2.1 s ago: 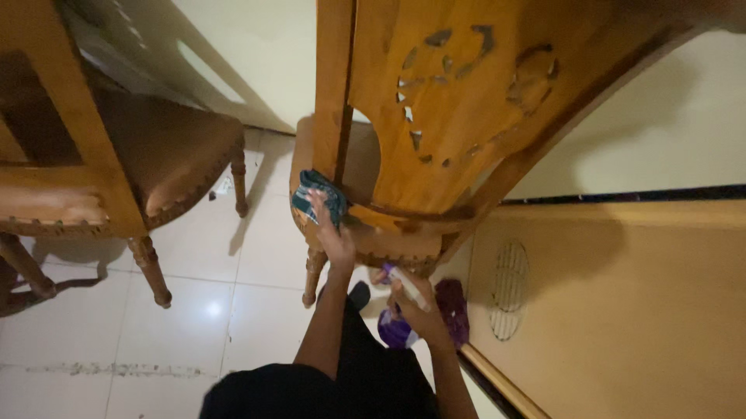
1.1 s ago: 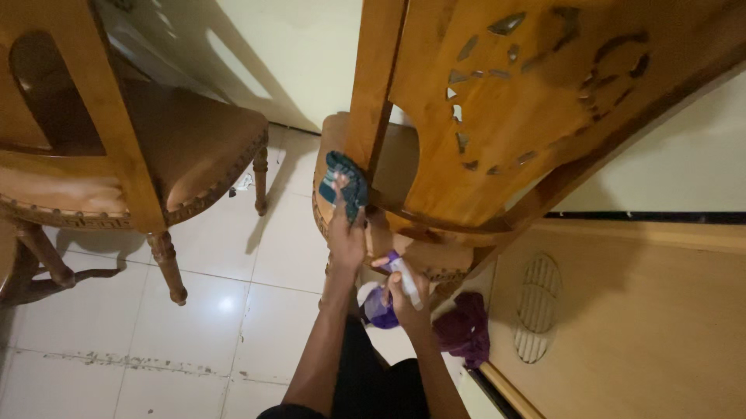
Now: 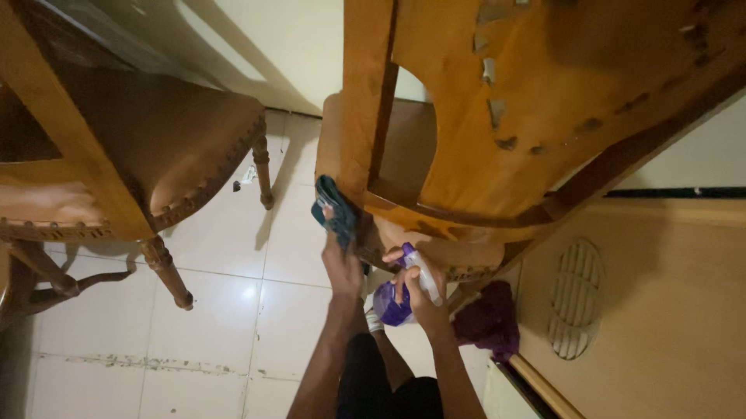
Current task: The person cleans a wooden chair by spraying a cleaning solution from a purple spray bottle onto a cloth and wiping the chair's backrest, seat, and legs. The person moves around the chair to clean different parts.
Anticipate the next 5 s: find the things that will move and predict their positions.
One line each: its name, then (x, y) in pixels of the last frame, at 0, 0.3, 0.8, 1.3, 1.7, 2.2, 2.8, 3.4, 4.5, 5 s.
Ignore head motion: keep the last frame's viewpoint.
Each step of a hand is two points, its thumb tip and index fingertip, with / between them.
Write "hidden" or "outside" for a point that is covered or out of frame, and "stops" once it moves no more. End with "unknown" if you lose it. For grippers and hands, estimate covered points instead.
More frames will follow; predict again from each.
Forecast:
dark green plaid cloth: (335, 211) (355, 165) (338, 210) (345, 228) (343, 180) (334, 227) (311, 201) (329, 226) (335, 228) (340, 151)
purple spray bottle: (399, 291) (397, 293) (395, 292) (396, 293) (400, 293) (401, 302) (409, 310) (409, 306) (420, 310) (413, 306)
left hand: (347, 237)/(331, 208) (368, 208)/(358, 158) (353, 240)/(333, 200) (359, 248)/(340, 215) (347, 201)/(342, 175) (335, 246)/(342, 243) (336, 223)/(323, 209) (341, 253)/(334, 227) (350, 246)/(338, 219) (355, 182)/(343, 147)
right hand: (413, 267)/(391, 261) (411, 264)/(396, 258) (414, 259)/(389, 259) (414, 267)/(396, 257) (420, 269)/(398, 259) (401, 280)/(385, 275) (409, 286)/(388, 282) (408, 282)/(389, 281) (419, 285)/(396, 282) (402, 282)/(384, 280)

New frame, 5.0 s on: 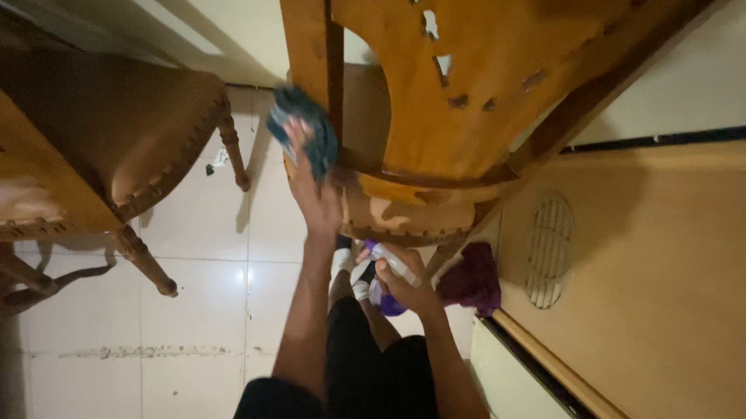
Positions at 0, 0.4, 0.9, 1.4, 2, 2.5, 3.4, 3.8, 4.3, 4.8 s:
dark green plaid cloth: (303, 130) (314, 206) (258, 163) (306, 161) (318, 173) (316, 74) (305, 161) (267, 173) (324, 188) (329, 131)
purple spray bottle: (392, 283) (385, 271) (384, 270) (375, 256) (387, 248) (376, 234) (372, 222) (392, 240) stops
left hand: (322, 161)/(305, 126) (309, 220)/(317, 214) (264, 177)/(266, 172) (317, 182)/(316, 177) (323, 207)/(333, 168) (338, 123)/(323, 74) (321, 192)/(323, 174) (284, 212)/(276, 191) (341, 210)/(332, 184) (355, 167)/(340, 131)
right hand: (377, 260)/(362, 259) (368, 247)/(356, 252) (366, 246)/(352, 246) (375, 233)/(356, 229) (400, 223)/(379, 219) (385, 214)/(356, 214) (401, 191)/(363, 195) (391, 220)/(367, 226) (400, 222)/(371, 229) (399, 224)/(372, 230)

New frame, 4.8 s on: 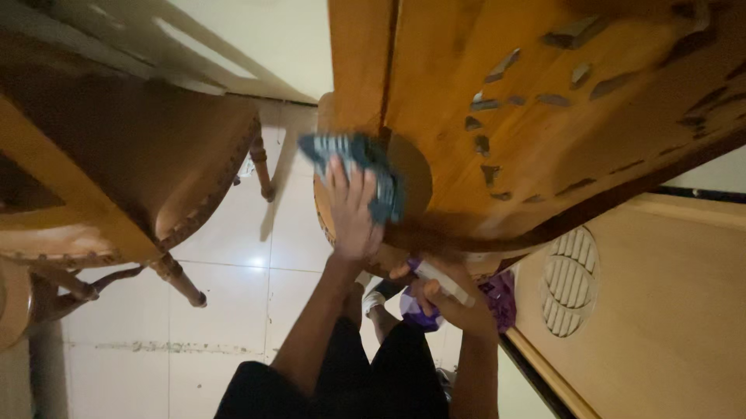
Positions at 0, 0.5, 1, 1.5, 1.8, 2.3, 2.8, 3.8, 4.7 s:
dark green plaid cloth: (356, 170) (349, 155) (362, 220) (350, 154) (363, 199) (351, 186) (341, 106) (327, 223) (320, 267)
purple spray bottle: (424, 297) (428, 296) (431, 296) (424, 291) (428, 290) (420, 270) (430, 281) (389, 309) (397, 345)
left hand: (380, 204)/(367, 173) (367, 191)/(346, 155) (393, 258)/(379, 223) (373, 200)/(363, 153) (380, 232)/(369, 195) (379, 220)/(355, 183) (364, 157)/(345, 119) (311, 243)/(320, 216) (315, 284)/(325, 259)
right hand: (430, 282)/(399, 276) (441, 287)/(404, 278) (451, 290)/(411, 275) (454, 281)/(413, 264) (455, 278)/(414, 257) (430, 241)/(400, 222) (446, 259)/(405, 249) (386, 286)/(367, 284) (394, 317)/(367, 303)

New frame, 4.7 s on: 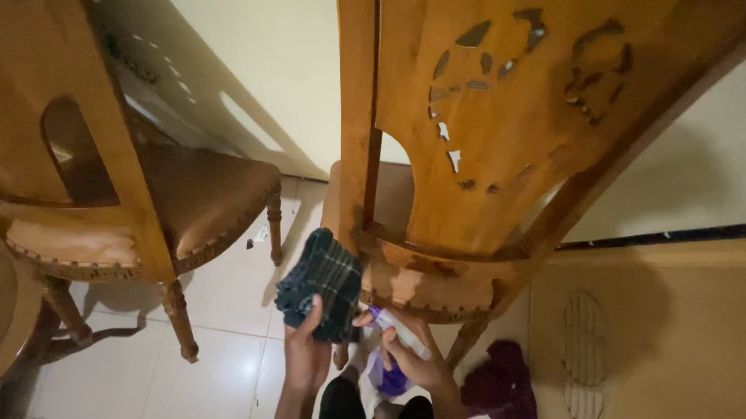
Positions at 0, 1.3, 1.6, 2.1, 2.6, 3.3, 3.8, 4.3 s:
dark green plaid cloth: (321, 287) (309, 222) (332, 229) (340, 238) (333, 244) (332, 243) (344, 239) (343, 271)
purple spray bottle: (392, 357) (379, 300) (377, 291) (371, 312) (382, 300) (375, 306) (372, 305) (380, 309)
left hand: (316, 302)/(325, 280) (318, 256)/(320, 242) (333, 240)/(334, 233) (340, 249)/(346, 238) (331, 253)/(342, 243) (333, 257)/(339, 243) (345, 250)/(354, 239) (340, 287)/(356, 275)
right hand: (387, 327)/(364, 321) (372, 304)/(361, 268) (361, 280)/(354, 261) (365, 313)/(354, 279) (395, 298)/(373, 271) (382, 311)/(367, 271) (377, 312)/(364, 273) (389, 316)/(373, 279)

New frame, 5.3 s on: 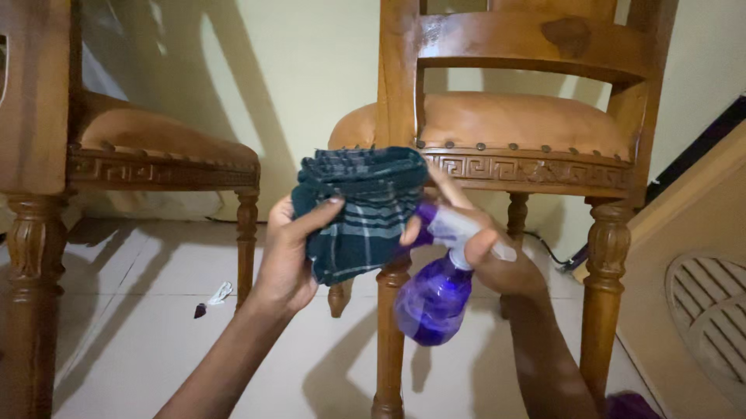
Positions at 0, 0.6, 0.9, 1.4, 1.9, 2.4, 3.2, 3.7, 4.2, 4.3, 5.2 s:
dark green plaid cloth: (358, 212) (405, 175) (403, 174) (427, 170) (446, 167) (432, 157) (404, 172) (405, 194) stops
purple spray bottle: (438, 280) (421, 257) (417, 261) (373, 254) (355, 271) (352, 278) (328, 263) (324, 268) stops
left hand: (337, 202)/(344, 187) (443, 301)/(391, 209) (431, 293)/(390, 190) (387, 251)/(338, 176) (373, 238)/(355, 192) (371, 263)/(371, 194) (352, 252)/(358, 196) (348, 245)/(361, 202) (344, 242)/(358, 202) stops
right hand: (491, 234)/(399, 200) (447, 216)/(401, 188) (423, 247)/(398, 185) (443, 189)/(425, 156) (453, 184)/(523, 135) (455, 164)/(504, 153) (432, 187)/(443, 155) (432, 198)/(430, 163) (422, 197)/(426, 160) (424, 202)/(424, 159) (435, 174)/(438, 156)

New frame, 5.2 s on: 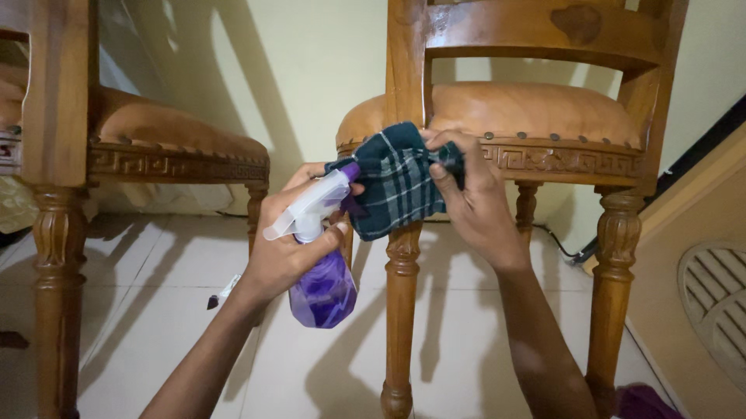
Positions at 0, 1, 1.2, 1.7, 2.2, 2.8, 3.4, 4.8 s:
dark green plaid cloth: (396, 182) (396, 199) (395, 200) (384, 214) (386, 229) (438, 164) (426, 174) (434, 201)
purple spray bottle: (317, 255) (299, 259) (302, 261) (302, 262) (313, 270) (344, 289) (346, 301) (337, 312)
left hand: (335, 233)/(354, 190) (326, 239)/(350, 205) (326, 242)/(355, 205) (321, 238)/(343, 194) (333, 252)/(354, 207) (362, 265)/(381, 219) (357, 261)/(376, 234) (370, 287)/(399, 256)
right hand: (428, 160)/(431, 142) (424, 172)/(412, 161) (431, 161)/(421, 159) (438, 217)/(408, 187) (418, 236)/(390, 231) (490, 152)/(448, 137) (486, 172)/(447, 150) (452, 196)/(439, 180)

